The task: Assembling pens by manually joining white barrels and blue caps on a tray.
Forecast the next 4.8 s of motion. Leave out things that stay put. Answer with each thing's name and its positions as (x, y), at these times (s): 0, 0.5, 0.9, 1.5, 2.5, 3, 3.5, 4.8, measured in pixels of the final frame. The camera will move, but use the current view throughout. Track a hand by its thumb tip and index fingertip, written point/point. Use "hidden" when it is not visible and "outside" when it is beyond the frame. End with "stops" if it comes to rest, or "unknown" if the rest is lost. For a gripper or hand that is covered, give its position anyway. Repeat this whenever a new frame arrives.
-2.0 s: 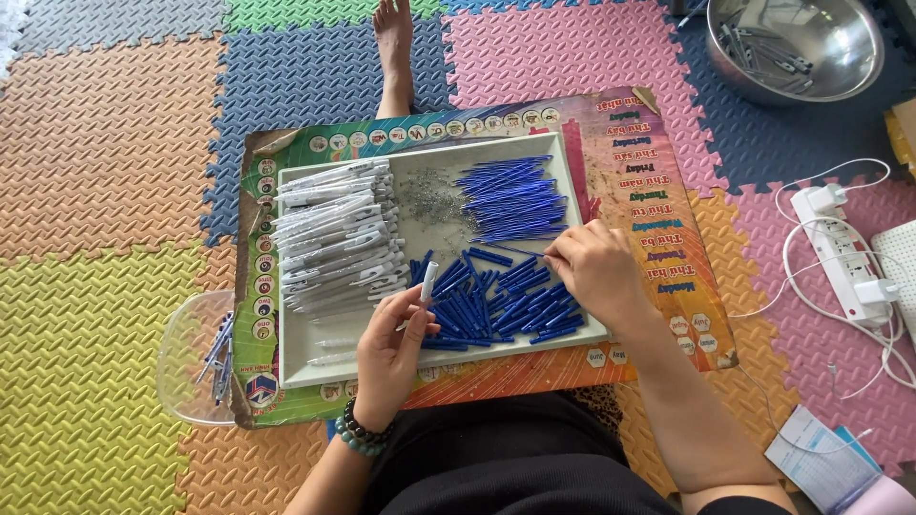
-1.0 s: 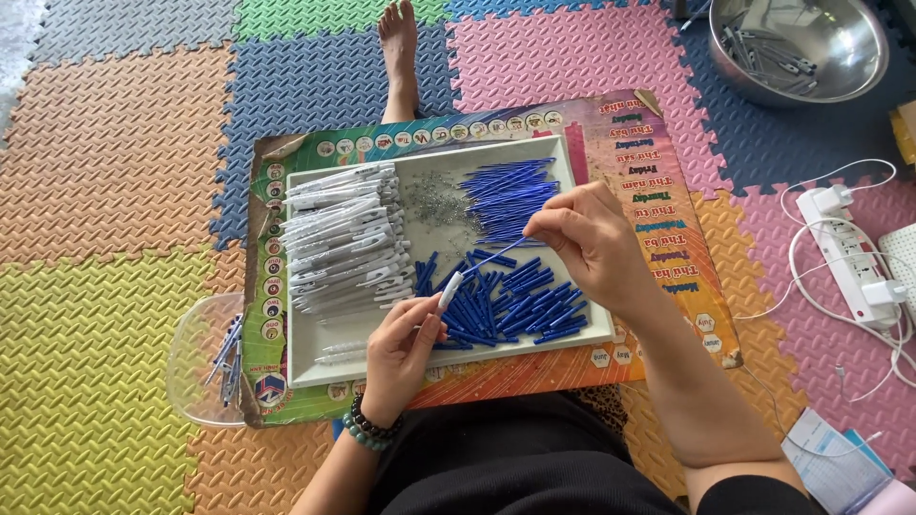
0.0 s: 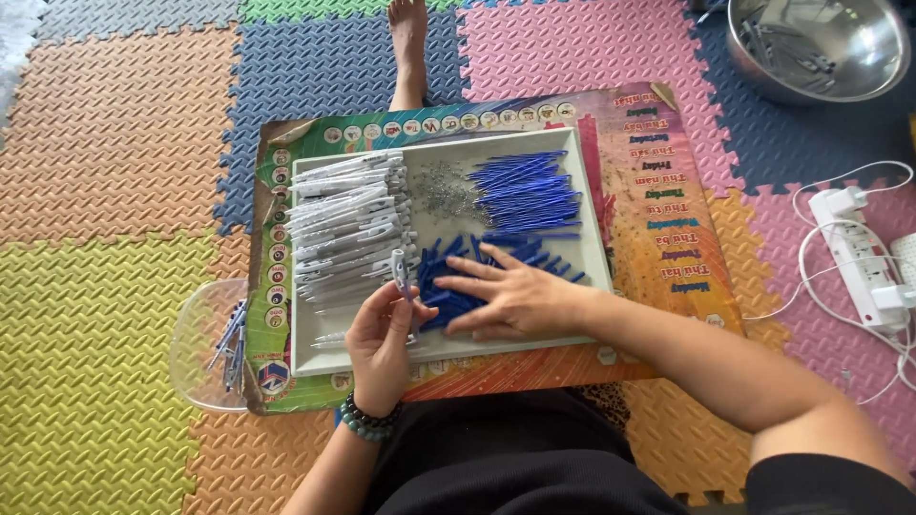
white pen barrel: (404, 286) (424, 287) (436, 291) (452, 305) stops
blue tubular pen cap: hidden (535, 320) (531, 321) (497, 267) (483, 254) stops
pile of blue pen caps: (490, 278) (480, 260) stops
left hand: (403, 302)/(403, 280) (419, 305)/(420, 278) (432, 310)/(434, 284) (445, 319)/(453, 294) stops
right hand: (470, 341)/(446, 333) (511, 256)/(509, 250) (533, 323)/(543, 315) (513, 260)/(507, 257) (493, 239)/(489, 231) (491, 246)/(485, 238) (494, 249)/(483, 242) (496, 241)/(487, 237)

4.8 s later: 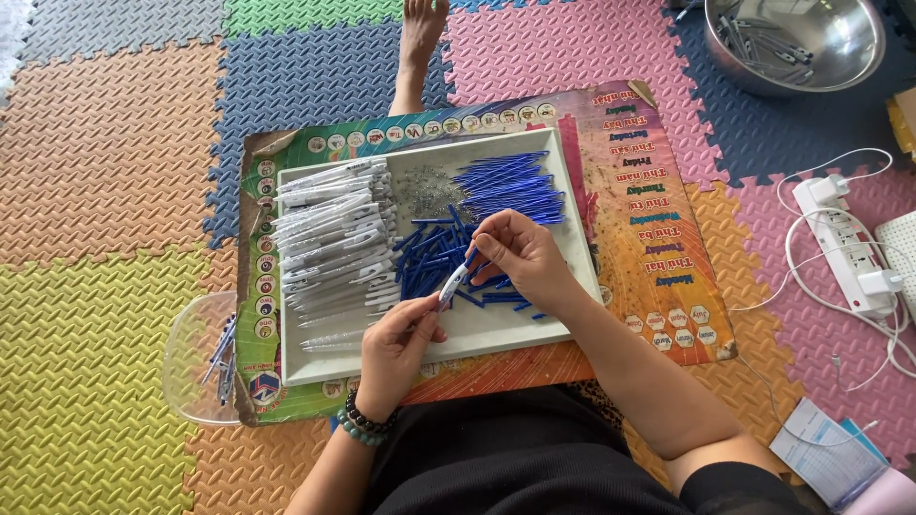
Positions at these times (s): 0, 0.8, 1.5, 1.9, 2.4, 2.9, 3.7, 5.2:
white pen barrel: (441, 300) (439, 297) (442, 302) (442, 301) (279, 300) (184, 346) hidden hidden
white pen barrel: (345, 338) (345, 338) (345, 338) (345, 338) (345, 338) (345, 338) (358, 332) (429, 322)
left hand: (434, 317)/(439, 296) (431, 315)/(436, 294) (433, 318)/(439, 300) (434, 319)/(439, 300) (290, 316)/(283, 301) (171, 351)/(145, 336) (362, 352)/(360, 328) (441, 328)/(445, 314)
right hand: (481, 240)/(472, 237) (472, 260)/(457, 257) (471, 263)/(460, 267) (469, 260)/(460, 267) (536, 216)/(535, 208) (529, 228)/(533, 219) (526, 229)/(525, 212) (464, 288)/(456, 283)

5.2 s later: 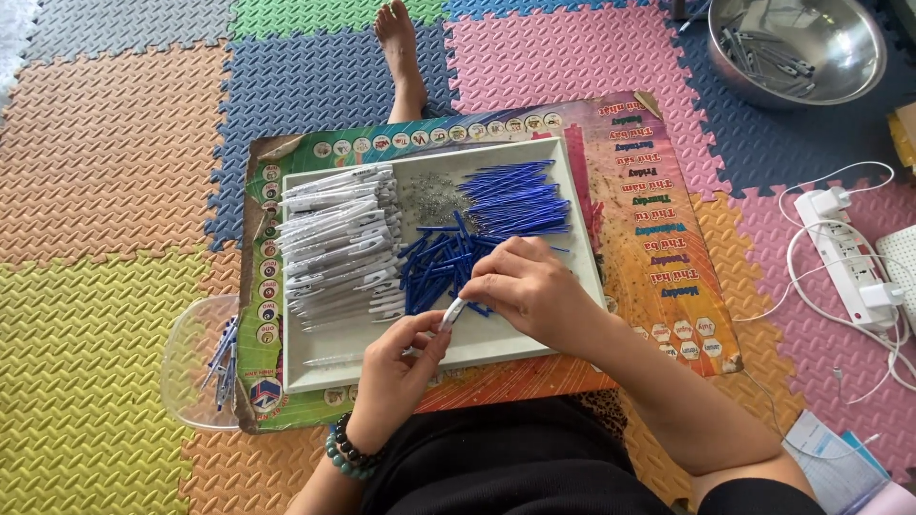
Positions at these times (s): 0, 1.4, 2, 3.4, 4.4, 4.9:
white pen barrel: (438, 332) (440, 326) (452, 324) (458, 307) stops
thin blue ink refill: hidden (507, 280) (483, 268) hidden hidden hidden
left hand: (447, 337)/(451, 322) (443, 338)/(450, 313) (452, 340)/(460, 315) (461, 320)/(446, 277) stops
right hand: (471, 298)/(463, 292) (547, 269)/(545, 260) (492, 251)/(503, 245) (621, 192)/(596, 243) (645, 197)/(546, 169) (632, 237)/(552, 175)

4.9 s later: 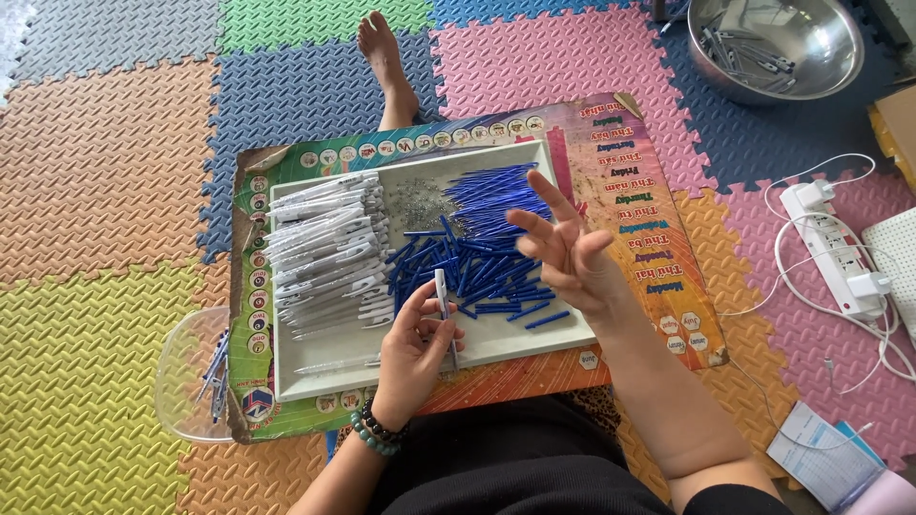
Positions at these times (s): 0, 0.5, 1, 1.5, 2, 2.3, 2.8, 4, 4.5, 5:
white pen barrel: (445, 310) (445, 310) (445, 310) (443, 311) (450, 316) (433, 310) (436, 320) (440, 328) stops
blue tubular pen cap: (547, 320) (547, 320) (547, 320) (547, 320) (554, 299) (485, 276) (471, 269) (470, 283) (458, 288) hidden
left hand: (450, 325)/(433, 282) (449, 324)/(433, 281) (449, 325)/(433, 282) (447, 326)/(431, 281) (454, 329)/(451, 290) (432, 320)/(426, 279) (438, 329)/(443, 295) (440, 338)/(449, 300) (435, 341)/(442, 309) (434, 343)/(442, 316)
right hand: (611, 234)/(533, 176) (645, 209)/(524, 184) (616, 199)/(587, 249) (567, 253)/(546, 265) (545, 305)/(540, 298) (502, 281)/(501, 270) (495, 252)/(490, 253) (480, 271)/(473, 261) (464, 284)/(457, 283) (461, 289)/(453, 289)

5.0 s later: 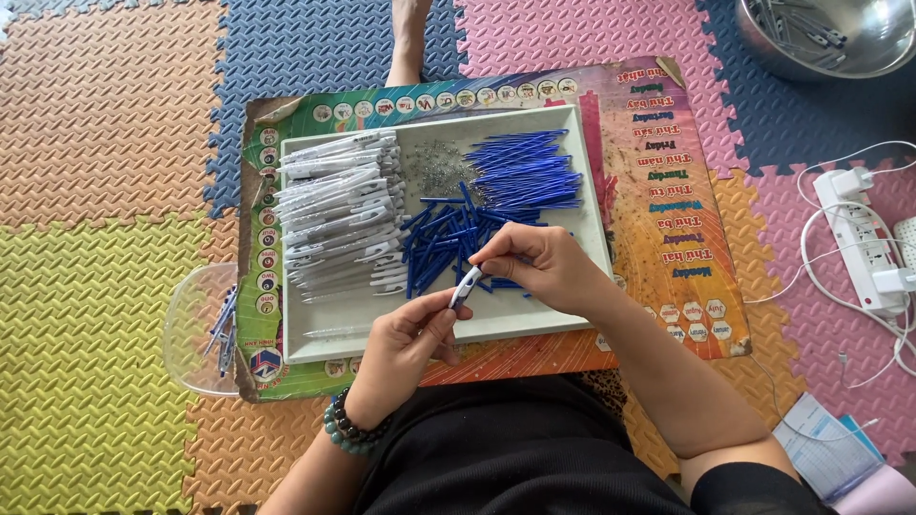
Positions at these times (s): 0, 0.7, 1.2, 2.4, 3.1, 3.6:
white pen barrel: (452, 303) (174, 330) hidden hidden hidden hidden
white pen barrel: (353, 330) (353, 330) (360, 331) (434, 305) (430, 276) (427, 275)
left hand: (451, 316)/(460, 288) (174, 341)/(174, 327) (362, 330)/(367, 316) (432, 307)/(444, 288) (420, 285)/(429, 271) (423, 292)/(428, 269)
right hand: (483, 261)/(474, 261) (494, 198)/(498, 194) (490, 197)/(495, 196) (470, 269)/(454, 267) (564, 200)/(565, 198) (556, 169)/(556, 144)

